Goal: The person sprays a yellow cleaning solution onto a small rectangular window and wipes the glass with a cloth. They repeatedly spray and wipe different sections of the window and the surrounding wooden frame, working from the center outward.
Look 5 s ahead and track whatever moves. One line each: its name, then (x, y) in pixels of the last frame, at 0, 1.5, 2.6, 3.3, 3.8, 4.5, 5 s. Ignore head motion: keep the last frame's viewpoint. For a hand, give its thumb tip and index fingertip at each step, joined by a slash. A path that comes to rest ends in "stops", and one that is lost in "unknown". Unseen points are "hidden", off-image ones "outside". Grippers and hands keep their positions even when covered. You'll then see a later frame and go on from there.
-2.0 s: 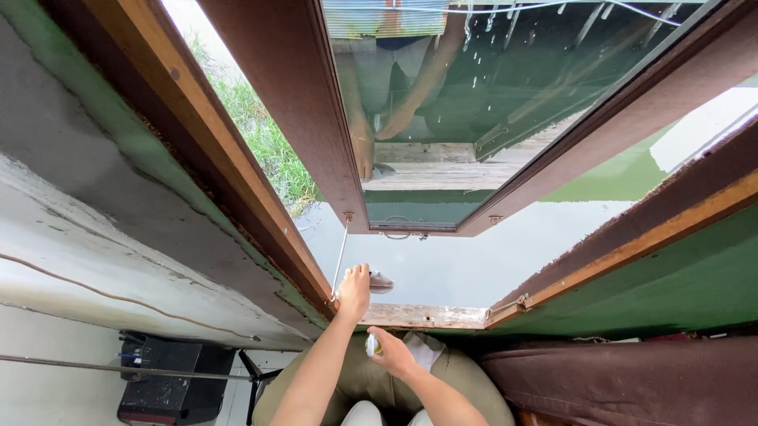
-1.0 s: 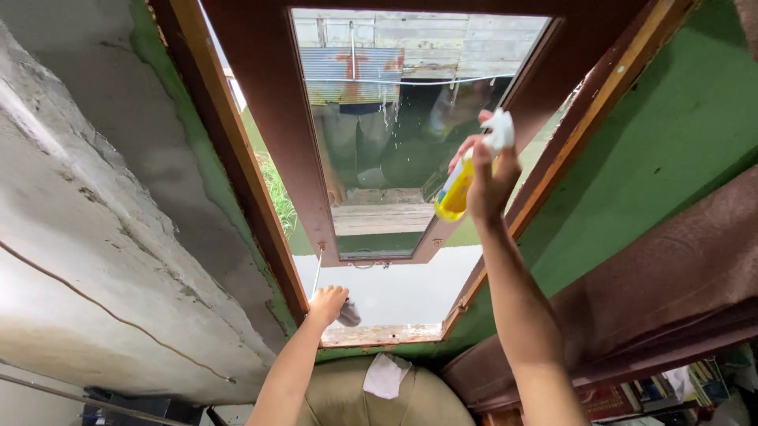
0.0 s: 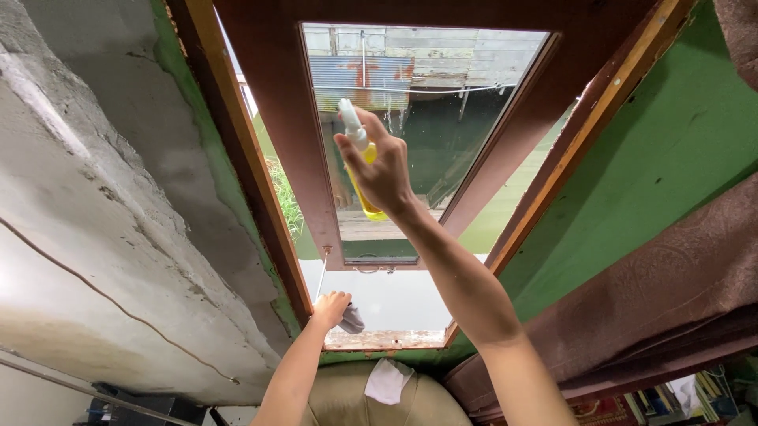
yellow spray bottle with white trigger: (364, 166) (467, 218) (413, 212) (423, 251) (400, 344) (447, 249) (521, 171)
light grey frayed wiping cloth: (349, 318) (349, 320) (351, 319) (350, 317) (351, 314) (393, 178) (376, 67)
left hand: (339, 307)/(347, 301) (339, 308)/(346, 306) (341, 306)/(347, 304) (343, 306)/(347, 304) (342, 304)/(347, 301) (369, 185)/(370, 192) (412, 107)/(402, 61)
right hand: (337, 140)/(342, 111) (460, 191)/(472, 177) (396, 193)/(405, 175) (407, 236)/(414, 234) (393, 344)/(396, 330) (449, 249)/(450, 242) (545, 151)/(530, 146)

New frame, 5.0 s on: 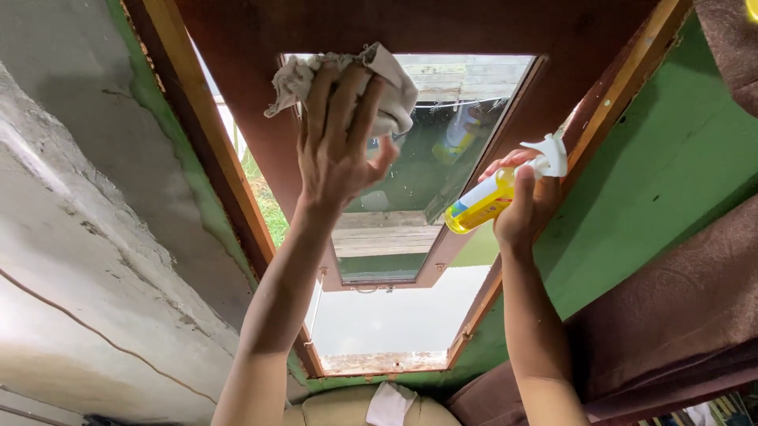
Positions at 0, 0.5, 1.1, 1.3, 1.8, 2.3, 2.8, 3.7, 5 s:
yellow spray bottle with white trigger: (500, 189) (481, 200) (486, 221) (490, 222) (488, 220) (487, 207) (485, 200) (488, 200) (497, 204)
light grey frayed wiping cloth: (349, 90) (343, 130) (351, 221) (348, 193) (345, 79) (361, 124) (394, 205) (418, 74) (462, 105)
left hand: (389, 127)/(374, 83) (360, 146)/(368, 134) (365, 227)/(371, 222) (364, 200)/(371, 192) (381, 64)/(384, 70) (391, 134)/(401, 126) (411, 213)/(417, 210) (448, 75)/(459, 68) (491, 115)/(494, 116)
right hand: (522, 169)/(508, 163) (490, 186)/(476, 175) (489, 223)/(488, 201) (497, 224)/(491, 201) (496, 212)/(487, 206) (495, 197)/(485, 188) (496, 172)/(494, 171) (508, 172)/(499, 172) (510, 189)/(516, 175)

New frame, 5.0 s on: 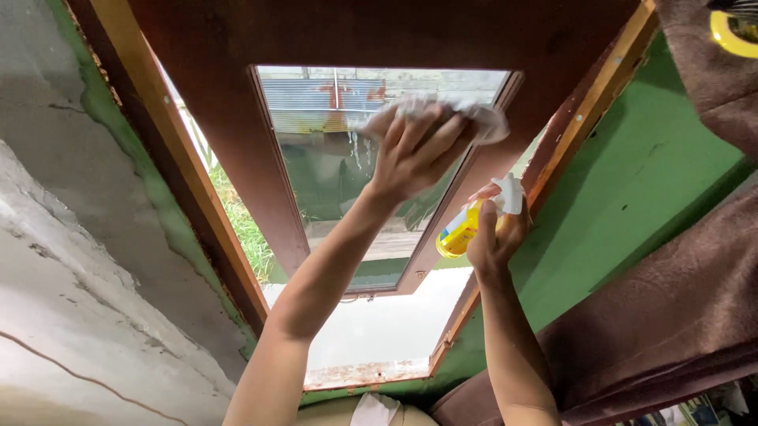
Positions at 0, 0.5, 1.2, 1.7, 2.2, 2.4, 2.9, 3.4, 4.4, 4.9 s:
yellow spray bottle with white trigger: (474, 219) (491, 222) (488, 226) (480, 227) (478, 200) (481, 208) (488, 225) (484, 221) (473, 221) (477, 221)
light grey frayed wiping cloth: (436, 121) (441, 111) (410, 205) (448, 89) (416, 142) (398, 212) (398, 205) (421, 91) (353, 207) (335, 82)
left hand: (466, 132)/(468, 133) (478, 122)/(482, 115) (434, 219)/(437, 216) (483, 101)/(494, 99) (436, 154)/(440, 161) (411, 219)/(415, 224) (425, 215)/(424, 217) (457, 101)/(466, 100) (375, 213)/(373, 219) (376, 84)/(373, 86)
right hand: (486, 204)/(491, 189) (492, 223)/(507, 196) (486, 224)/(516, 209) (484, 223)/(487, 214) (490, 189)/(499, 168) (476, 207)/(486, 189) (488, 242)/(498, 204) (490, 225)/(492, 204) (468, 237)/(480, 203) (483, 226)/(486, 208)

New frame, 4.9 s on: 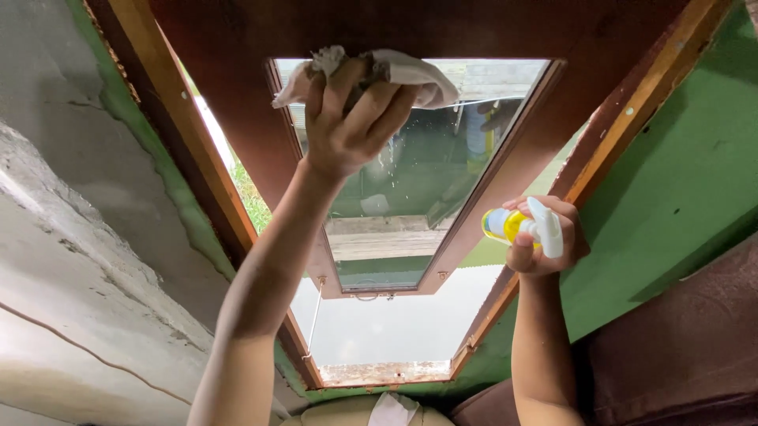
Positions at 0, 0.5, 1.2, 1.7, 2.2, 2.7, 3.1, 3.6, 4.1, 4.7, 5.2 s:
light grey frayed wiping cloth: (367, 78) (361, 130) (355, 218) (354, 91) (354, 106) (356, 236) (356, 230) (340, 90) (376, 203) (375, 206) (378, 136)
left hand: (411, 79)/(408, 81) (371, 144)/(388, 135) (365, 220)/(370, 223) (375, 88)/(376, 87) (359, 113)/(367, 108) (349, 247)/(362, 244) (359, 238)/(371, 230) (343, 95)/(364, 83) (397, 204)/(398, 202) (393, 207)/(396, 207) (395, 142)/(402, 143)
right hand: (524, 232)/(527, 212) (513, 248)/(524, 210) (516, 258)/(528, 218) (539, 246)/(540, 222) (537, 247)/(541, 222) (525, 253)/(533, 217) (529, 261)/(538, 220) (536, 254)/(539, 227) (531, 246)/(533, 221) (521, 255)/(531, 219) (521, 255)/(528, 218)

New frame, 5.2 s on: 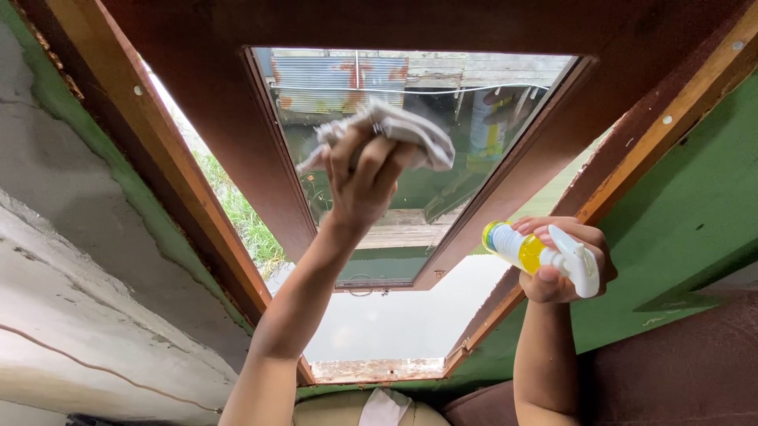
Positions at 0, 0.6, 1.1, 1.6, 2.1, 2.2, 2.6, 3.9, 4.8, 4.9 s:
light grey frayed wiping cloth: (381, 135) (371, 240) (405, 92) (428, 148) (406, 235) (405, 230) (480, 112) (421, 216) (458, 152) (443, 182)
left hand: (401, 142)/(408, 143) (385, 243)/(387, 245) (426, 88)/(435, 84) (454, 160)/(458, 154) (427, 243)/(427, 243) (427, 238)/(429, 237) (503, 118)/(524, 111) (444, 231)/(448, 226) (499, 170)/(498, 164) (481, 197)/(478, 195)
right hand: (541, 277)/(550, 235) (538, 288)/(550, 241) (553, 264)/(555, 231) (552, 283)/(565, 238) (541, 276)/(553, 234) (540, 275)/(552, 234) (556, 264)/(557, 231) (552, 285)/(565, 239) (561, 286)/(568, 237) (554, 287)/(567, 239)

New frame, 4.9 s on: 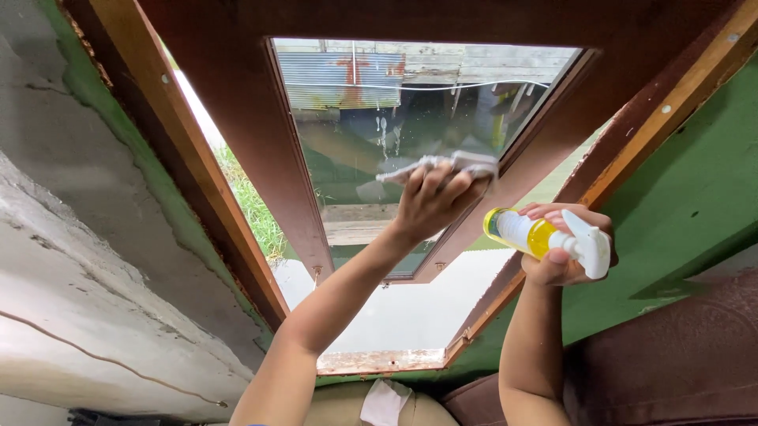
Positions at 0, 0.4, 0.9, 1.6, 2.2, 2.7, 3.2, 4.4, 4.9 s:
light grey frayed wiping cloth: (442, 169) (413, 215) (452, 134) (493, 113) (415, 230) (448, 150) (504, 74) (438, 163) (500, 87)
left hand: (479, 183)/(476, 181) (433, 227)/(439, 220) (485, 149)/(491, 140) (529, 140)/(514, 119) (424, 237)/(437, 236) (476, 163)/(492, 151) (539, 81)/(557, 70) (474, 177)/(480, 175) (524, 101)/(540, 94)
right hand: (550, 266)/(562, 222) (551, 269)/(560, 222) (543, 262)/(560, 220) (564, 255)/(561, 225) (561, 251)/(561, 225) (555, 268)/(567, 229) (562, 257)/(557, 224) (554, 264)/(559, 226) (555, 253)/(551, 220)

